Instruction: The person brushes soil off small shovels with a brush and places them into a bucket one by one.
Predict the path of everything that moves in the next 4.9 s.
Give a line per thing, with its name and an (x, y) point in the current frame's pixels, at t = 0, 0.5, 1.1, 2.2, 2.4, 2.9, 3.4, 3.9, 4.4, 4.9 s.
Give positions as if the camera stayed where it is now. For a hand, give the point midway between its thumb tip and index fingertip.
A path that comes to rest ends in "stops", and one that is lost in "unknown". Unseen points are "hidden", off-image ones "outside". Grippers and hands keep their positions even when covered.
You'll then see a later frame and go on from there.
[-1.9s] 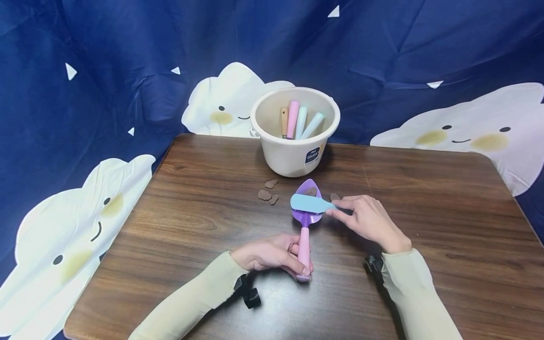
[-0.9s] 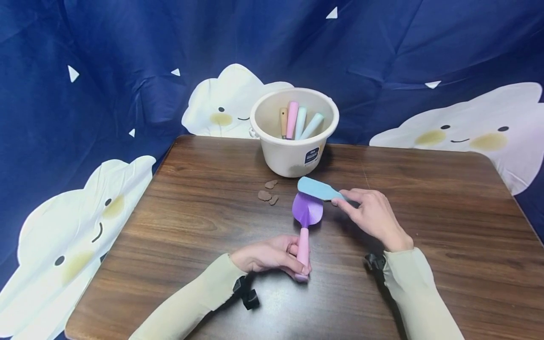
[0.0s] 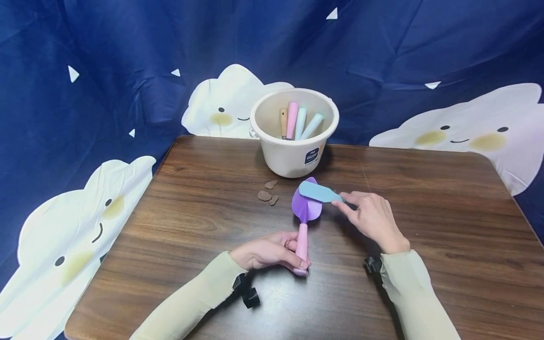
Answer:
purple shovel with pink handle: (303, 224) (303, 223) (303, 223) (302, 224) (300, 220) (297, 210) (299, 210) (299, 215) (302, 216) (307, 222)
light blue brush: (328, 195) (335, 186) (319, 208) (338, 182) (342, 179) (341, 181) (329, 195) (322, 206) (325, 206) (333, 193)
left hand: (313, 259) (312, 259) (313, 258) (311, 259) (310, 254) (309, 241) (312, 234) (313, 238) (313, 244) (316, 252)
right hand: (343, 200) (349, 193) (332, 212) (353, 189) (356, 187) (357, 189) (342, 201) (336, 210) (340, 209) (349, 197)

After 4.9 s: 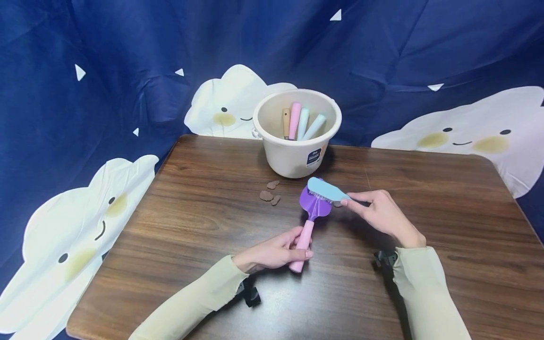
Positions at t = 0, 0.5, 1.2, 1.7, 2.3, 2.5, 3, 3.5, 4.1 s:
light blue brush: (335, 194) (343, 185) (321, 208) (338, 188) (327, 195) (319, 208) (319, 209) (326, 197) (341, 182)
right hand: (351, 197) (358, 189) (336, 212) (352, 191) (342, 199) (335, 212) (334, 213) (342, 200) (355, 187)

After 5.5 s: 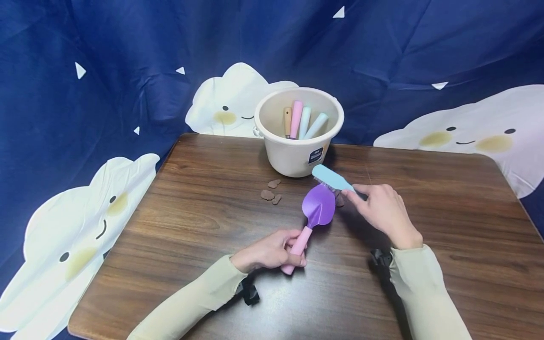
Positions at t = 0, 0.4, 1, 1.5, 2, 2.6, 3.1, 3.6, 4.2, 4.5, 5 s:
purple shovel with pink handle: (309, 228) (304, 218) (303, 218) (304, 221) (305, 219) (306, 221) (307, 224) (305, 218) (303, 219) (301, 219) (300, 208)
light blue brush: (338, 182) (332, 192) (329, 205) (338, 184) (326, 190) (325, 192) (342, 180) (329, 207) (335, 198) (342, 186) (350, 182)
left hand: (311, 259) (312, 248) (311, 247) (308, 251) (310, 249) (310, 252) (310, 253) (310, 246) (305, 247) (301, 246) (303, 236)
right hand: (352, 189) (349, 197) (344, 210) (352, 190) (344, 195) (342, 196) (357, 185) (344, 211) (349, 204) (355, 194) (366, 190)

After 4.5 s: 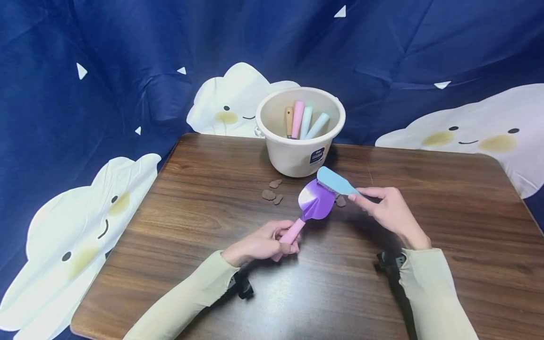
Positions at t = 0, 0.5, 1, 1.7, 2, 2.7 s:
purple shovel with pink handle: (303, 219) (301, 208) (294, 182) (295, 150) (291, 144) (297, 120)
light blue brush: (343, 186) (352, 182) (352, 183) (355, 184) (356, 184) (374, 194)
left hand: (303, 246) (304, 236) (308, 211) (311, 161) (300, 144) (291, 157)
right hand: (357, 195) (368, 190) (367, 191) (370, 193) (371, 192) (391, 200)

